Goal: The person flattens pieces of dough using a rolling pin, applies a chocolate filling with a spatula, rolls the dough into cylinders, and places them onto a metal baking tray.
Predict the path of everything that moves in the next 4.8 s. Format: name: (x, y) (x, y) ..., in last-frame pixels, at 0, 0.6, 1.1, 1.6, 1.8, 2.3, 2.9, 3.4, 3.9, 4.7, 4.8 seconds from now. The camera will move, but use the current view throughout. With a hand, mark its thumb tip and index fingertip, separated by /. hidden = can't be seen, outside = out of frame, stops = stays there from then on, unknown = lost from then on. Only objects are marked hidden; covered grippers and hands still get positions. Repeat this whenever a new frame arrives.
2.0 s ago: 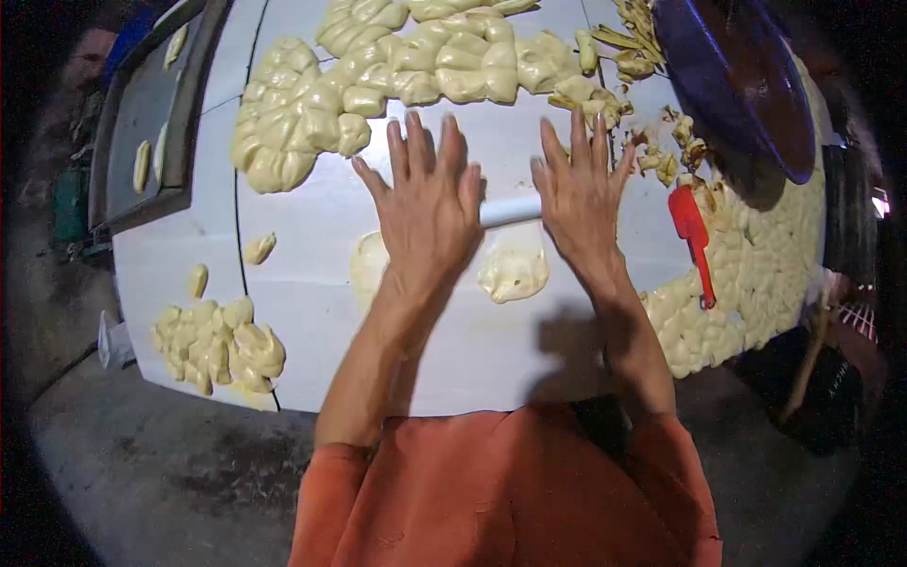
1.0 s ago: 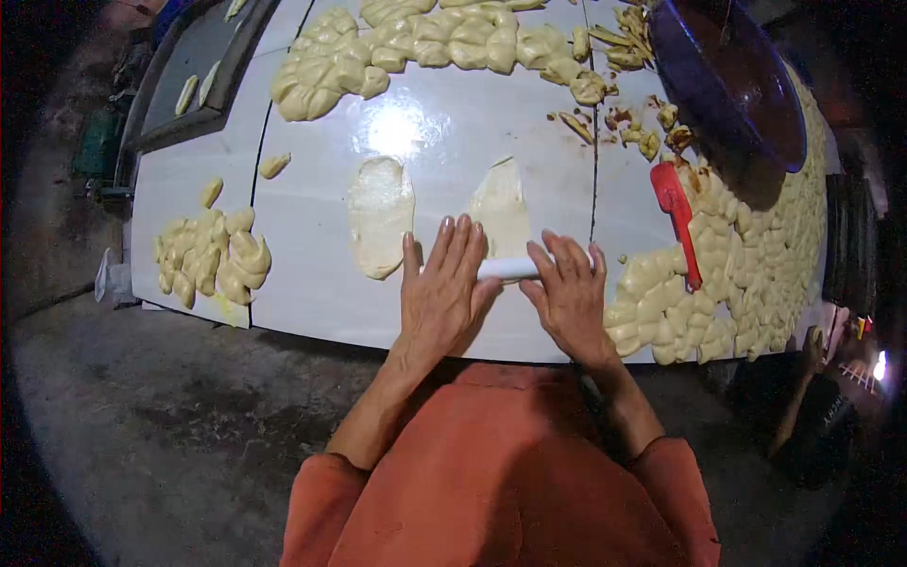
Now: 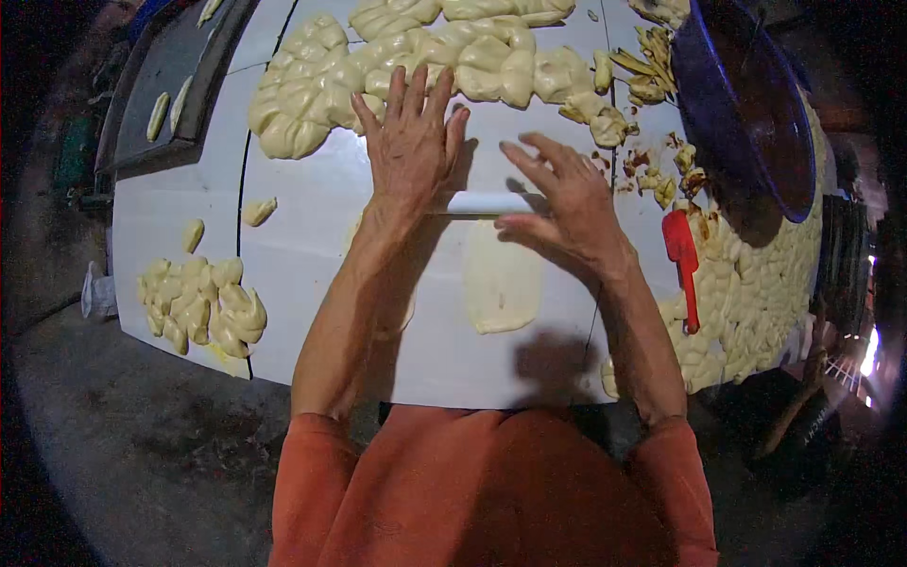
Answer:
white rolling pin: (482, 203) (595, 195) stops
red spatula: (685, 262) (685, 262) (685, 262) (681, 258) (690, 252) (751, 144) (744, 160) (734, 184) (556, 263) (556, 298) (575, 281)
left hand: (460, 115)/(447, 73) (522, 252)/(507, 192) (505, 345)/(484, 284) (499, 362)/(488, 310) (496, 361)/(483, 311) (488, 364)/(479, 324) (489, 363)/(477, 326) (495, 355)/(488, 320) stops
right hand: (514, 208)/(515, 153) (503, 263)/(524, 195) (505, 360)/(522, 297) (675, 275)/(693, 259) (695, 278)/(702, 264) (758, 150)/(758, 138) (748, 163)/(739, 156) (740, 194)/(725, 178) (577, 281)/(571, 260) (574, 308)/(576, 287) (586, 298)/(587, 275)

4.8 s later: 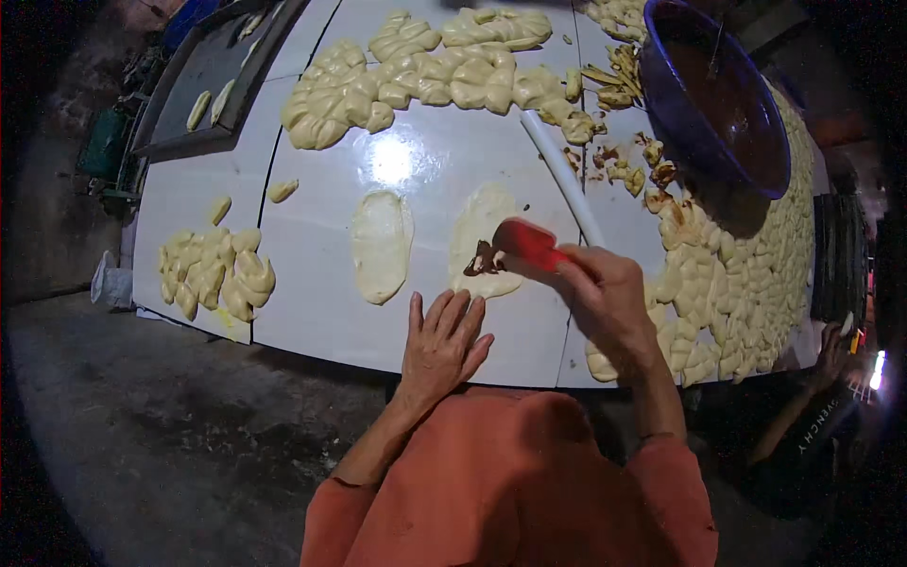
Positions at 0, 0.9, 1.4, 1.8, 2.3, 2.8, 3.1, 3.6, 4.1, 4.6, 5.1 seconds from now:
red spatula: (550, 255) (705, 138) (724, 137) (583, 198) (428, 245) (428, 246) (423, 264) (538, 200) (734, 198) (677, 216) (669, 219)
left hand: (486, 341)/(479, 302) (471, 348)/(465, 312) (476, 340)/(467, 306) (444, 332)/(409, 289) (434, 345)/(407, 296) (418, 338)/(405, 301) (414, 336)/(402, 302) (401, 335)/(390, 304) (396, 336)/(386, 306) (398, 337)/(390, 310) (390, 341)/(383, 314)
right hand: (562, 271)/(562, 252) (706, 141)/(704, 139) (723, 138)/(715, 138) (599, 204)/(590, 191) (453, 265)/(449, 245) (448, 266)/(449, 249) (440, 273)/(442, 255) (556, 215)/(554, 212) (738, 204)/(739, 187) (676, 225)/(687, 227) (566, 207)/(578, 196)

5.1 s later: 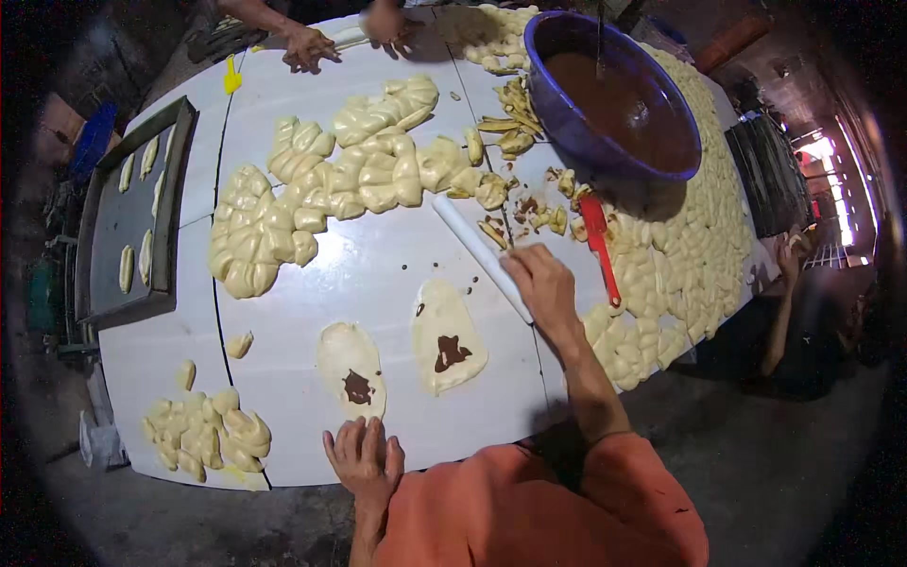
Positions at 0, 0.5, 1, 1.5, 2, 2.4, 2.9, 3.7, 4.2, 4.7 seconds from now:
wide dough piece: (446, 337) (446, 337) (446, 337) (444, 336) (449, 331) (446, 323) (446, 325) (444, 316) (441, 308) (436, 290)
browned banana slice: (493, 234) (502, 228) (449, 361) (455, 359) hidden hidden hidden hidden hidden hidden
left hand: (390, 442)/(374, 422) (391, 439)/(375, 420) (424, 418)/(412, 399) (446, 380)/(443, 373) (424, 350)/(420, 335) (435, 346)/(427, 340) (430, 351)/(434, 335) (432, 342)/(434, 322) (424, 329)/(422, 312) (419, 304)/(415, 282)
right hand: (503, 270)/(510, 254) (510, 236)/(516, 233) (470, 358)/(466, 344) (478, 366)/(475, 355) (478, 333)/(469, 320) (465, 334)/(469, 328) (470, 342)/(469, 327) (472, 333)/(464, 311) (465, 324)/(459, 300) (461, 299)/(450, 276)

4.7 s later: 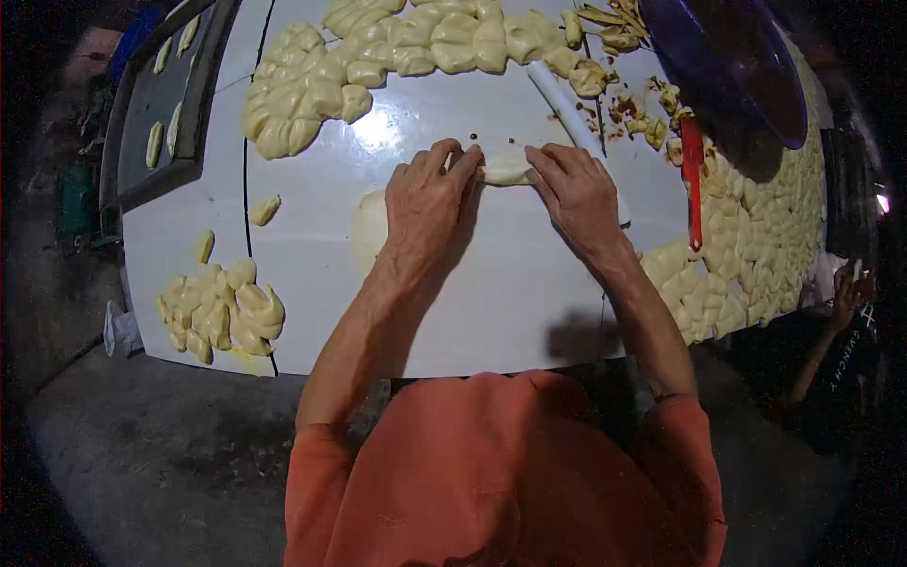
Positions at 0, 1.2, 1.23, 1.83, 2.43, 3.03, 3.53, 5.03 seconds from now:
wide dough piece: (506, 172) (532, 255) stops
yellow banana slice: hidden hidden hidden hidden hidden (598, 23) (551, 133) (432, 272)
left hand: (482, 184)/(482, 157) (490, 293)/(498, 261) (488, 304)/(496, 273) (466, 346)/(463, 335) (474, 345)/(472, 333) (476, 353)/(474, 336) (475, 347)/(475, 329) (415, 293)/(412, 271)
right hand: (531, 189)/(524, 160) (600, 171)/(599, 157) (615, 138)/(613, 127) (617, 40)/(629, 51) (606, 32)/(623, 31) (603, 34)/(611, 32) (566, 144)/(560, 145) (426, 284)/(438, 275)

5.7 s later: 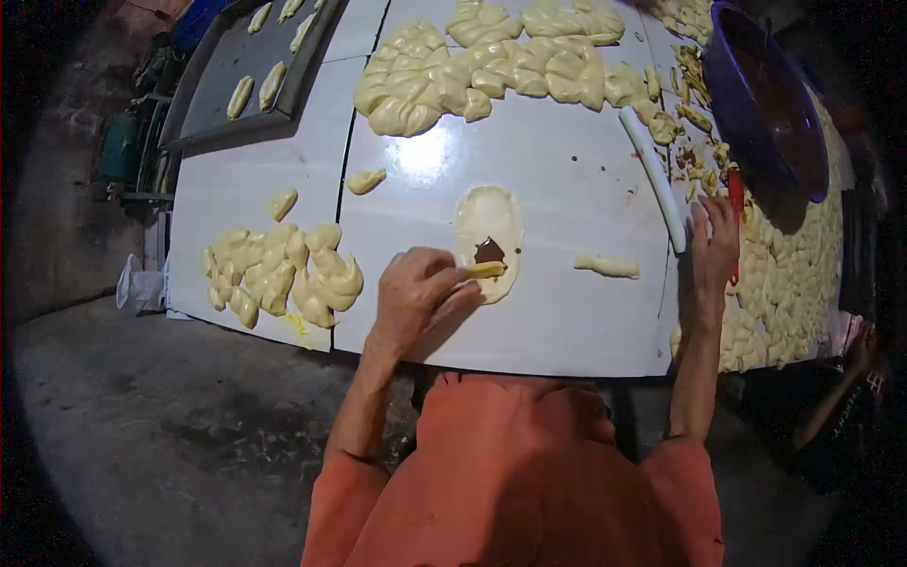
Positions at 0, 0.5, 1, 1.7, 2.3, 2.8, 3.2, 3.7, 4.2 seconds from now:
narrow dough piece: (488, 241) (486, 239) (481, 239) (484, 225) (484, 218) (484, 210) (484, 204) (486, 191) (522, 192)
left hand: (472, 292)/(466, 278) (474, 301)/(471, 291) (444, 259)/(447, 245) (460, 248)/(457, 237) (469, 238)/(463, 231) (458, 235)/(461, 215) (463, 228)/(468, 210) (463, 201)/(466, 177) (498, 201)/(495, 190)
right hand: (691, 212)/(693, 202) (500, 298)/(498, 282) (515, 259)/(509, 244) (519, 245)/(519, 229) (514, 225)/(519, 221) (513, 237)/(513, 212) (514, 231)/(509, 202) (513, 205)/(512, 176) (548, 198)/(547, 192)

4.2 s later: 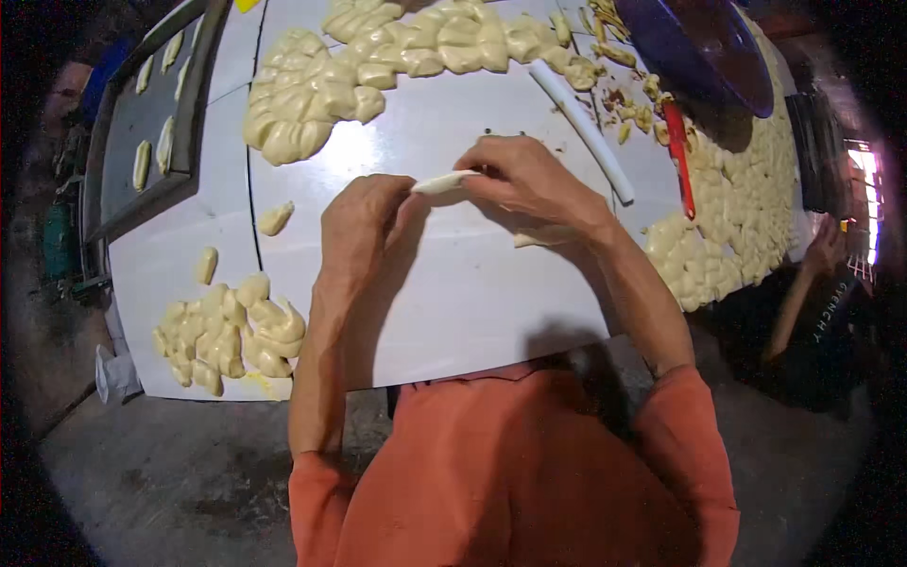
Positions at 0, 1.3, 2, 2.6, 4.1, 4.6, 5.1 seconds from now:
wide dough piece: (546, 237) (555, 236) (555, 237) (242, 185) (158, 161) stops
narrow dough piece: (444, 183) (541, 254) (545, 246) (279, 184) (165, 162) stops
left hand: (421, 198)/(415, 186) (514, 262)/(523, 247) (513, 252)/(515, 243) (242, 229)/(234, 212) (160, 163)/(158, 154) (172, 163)/(164, 160) (161, 159)/(154, 160)
right hand: (475, 181)/(474, 173) (574, 263)/(571, 245) (579, 246)/(575, 229) (284, 156)/(278, 140) (177, 131)/(188, 124) (175, 134)/(187, 127) (168, 135)/(183, 115)

